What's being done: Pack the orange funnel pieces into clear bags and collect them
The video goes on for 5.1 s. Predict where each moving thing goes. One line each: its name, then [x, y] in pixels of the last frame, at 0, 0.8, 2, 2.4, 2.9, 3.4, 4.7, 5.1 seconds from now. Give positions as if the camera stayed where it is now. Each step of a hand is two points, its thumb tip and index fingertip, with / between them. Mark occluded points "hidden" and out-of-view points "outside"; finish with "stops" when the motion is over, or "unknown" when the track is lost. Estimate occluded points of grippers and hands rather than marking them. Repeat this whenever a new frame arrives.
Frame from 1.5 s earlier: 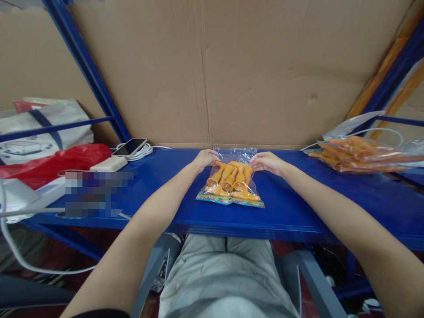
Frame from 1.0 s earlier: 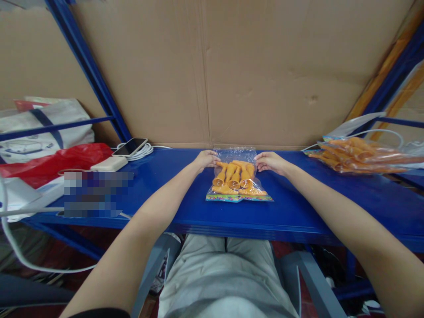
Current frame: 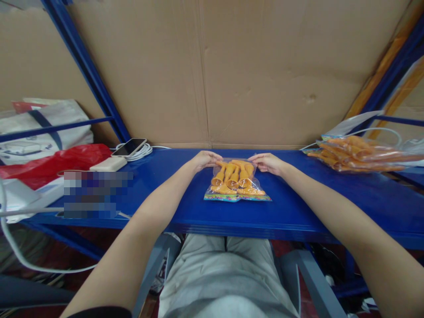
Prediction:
clear bag of orange funnel pieces: [236, 179] [236, 175] [233, 174] [233, 174] [234, 174] [234, 175] [223, 174] [220, 176]
left hand: [217, 163]/[221, 157] [212, 161]/[218, 165] [212, 164]/[218, 165] [220, 160]/[218, 165] [219, 160]/[231, 160] [221, 162]/[231, 160] unknown
right hand: [250, 163]/[248, 161] [256, 164]/[256, 160] [256, 164]/[253, 166] [244, 160]/[252, 167] [244, 160]/[236, 156] [247, 162]/[236, 162] [238, 167]/[233, 166] [234, 172]/[230, 170]

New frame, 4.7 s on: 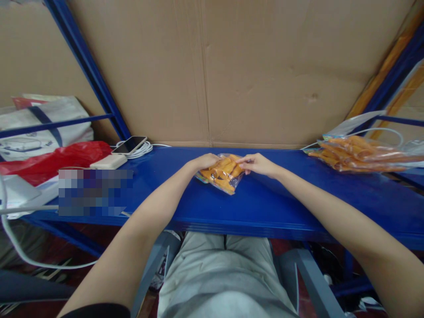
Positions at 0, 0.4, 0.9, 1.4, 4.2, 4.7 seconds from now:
clear bag of orange funnel pieces: [223, 173] [220, 175] [232, 181] [233, 182] hidden [378, 145]
right hand: [238, 166]/[233, 164] [234, 170]/[230, 169] [241, 156]/[245, 163] [234, 164]/[235, 164] unknown

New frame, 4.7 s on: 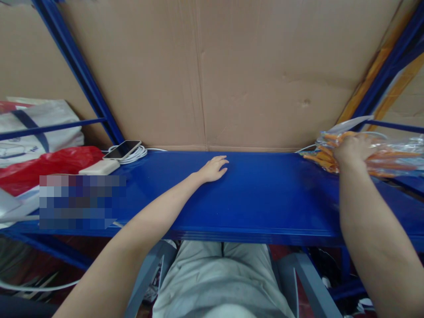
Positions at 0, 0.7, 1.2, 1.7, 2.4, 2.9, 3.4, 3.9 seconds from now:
clear bag of orange funnel pieces: [368, 148] [364, 148] [367, 148] [358, 144] [353, 143] stops
left hand: [226, 169]/[229, 163] [226, 170]/[229, 164] [226, 171]/[229, 163] [226, 171]/[228, 164] [191, 158]/[186, 152] [152, 161]/[137, 156] [174, 158]/[162, 149] [220, 163]/[220, 156]
right hand: [327, 144]/[347, 138] [320, 146]/[341, 140] [318, 142]/[350, 135] [308, 134]/[310, 130] [266, 162]/[265, 160] stops

